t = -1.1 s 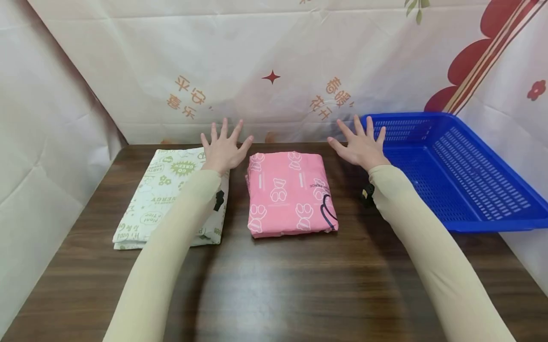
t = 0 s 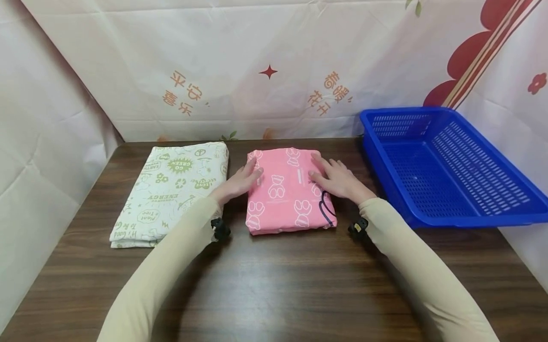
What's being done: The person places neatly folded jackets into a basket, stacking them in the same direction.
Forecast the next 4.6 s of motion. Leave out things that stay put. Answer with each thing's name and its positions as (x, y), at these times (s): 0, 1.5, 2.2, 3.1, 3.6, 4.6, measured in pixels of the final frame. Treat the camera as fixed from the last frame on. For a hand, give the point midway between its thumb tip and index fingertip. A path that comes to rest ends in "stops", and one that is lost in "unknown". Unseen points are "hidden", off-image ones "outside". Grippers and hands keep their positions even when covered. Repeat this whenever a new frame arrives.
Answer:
folded pink patterned jacket: (289, 190) (290, 187) (296, 185) (292, 176) (297, 169) (320, 162)
left hand: (267, 163) (268, 176) (270, 176) (263, 169) (268, 160) (288, 151)
right hand: (321, 163) (324, 175) (329, 175) (337, 161) (343, 157) (363, 149)

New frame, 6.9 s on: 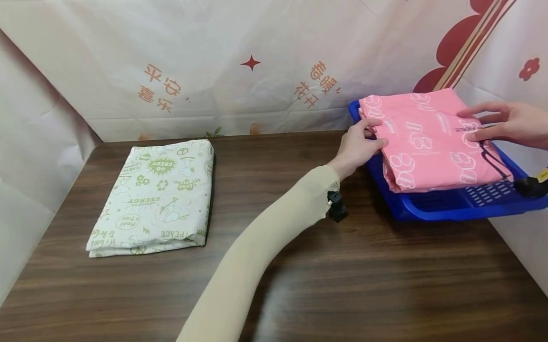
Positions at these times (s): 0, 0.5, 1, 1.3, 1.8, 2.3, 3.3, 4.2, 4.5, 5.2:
folded pink patterned jacket: hidden (441, 142) (435, 150) (422, 168) stops

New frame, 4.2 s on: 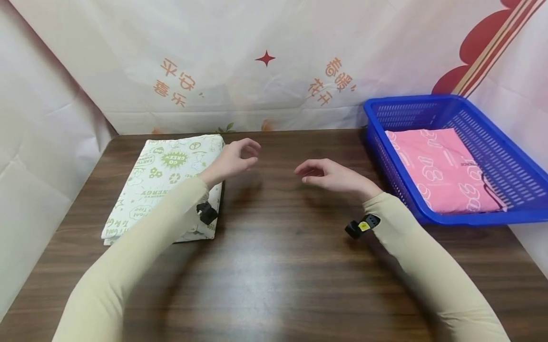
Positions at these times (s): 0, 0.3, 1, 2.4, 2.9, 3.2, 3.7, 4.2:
folded white jacket with green print: (169, 186) (169, 186) (169, 186) (168, 188) (171, 190) (181, 192) (194, 195) (206, 195)
left hand: (267, 154) (255, 156) (218, 160) (145, 177) (149, 184) (157, 190) (166, 192) (179, 193)
right hand: (308, 177) (295, 179) (257, 185) (220, 173) (220, 174) (227, 172) (240, 173) (250, 174)

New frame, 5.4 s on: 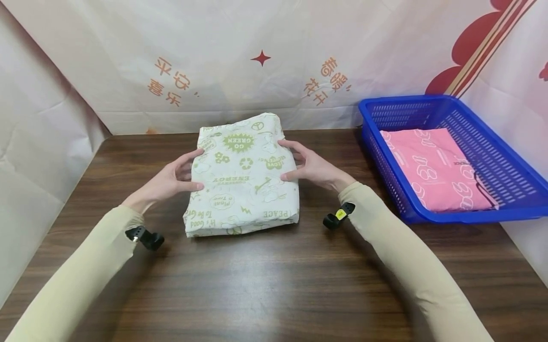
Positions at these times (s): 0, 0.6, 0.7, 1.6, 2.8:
folded white jacket with green print: (242, 175) (256, 166) (258, 164) (281, 154) (323, 144)
left hand: (213, 168) (227, 158) (228, 156) (250, 143) (286, 132)
right hand: (289, 159) (303, 149) (305, 147) (330, 136) (369, 130)

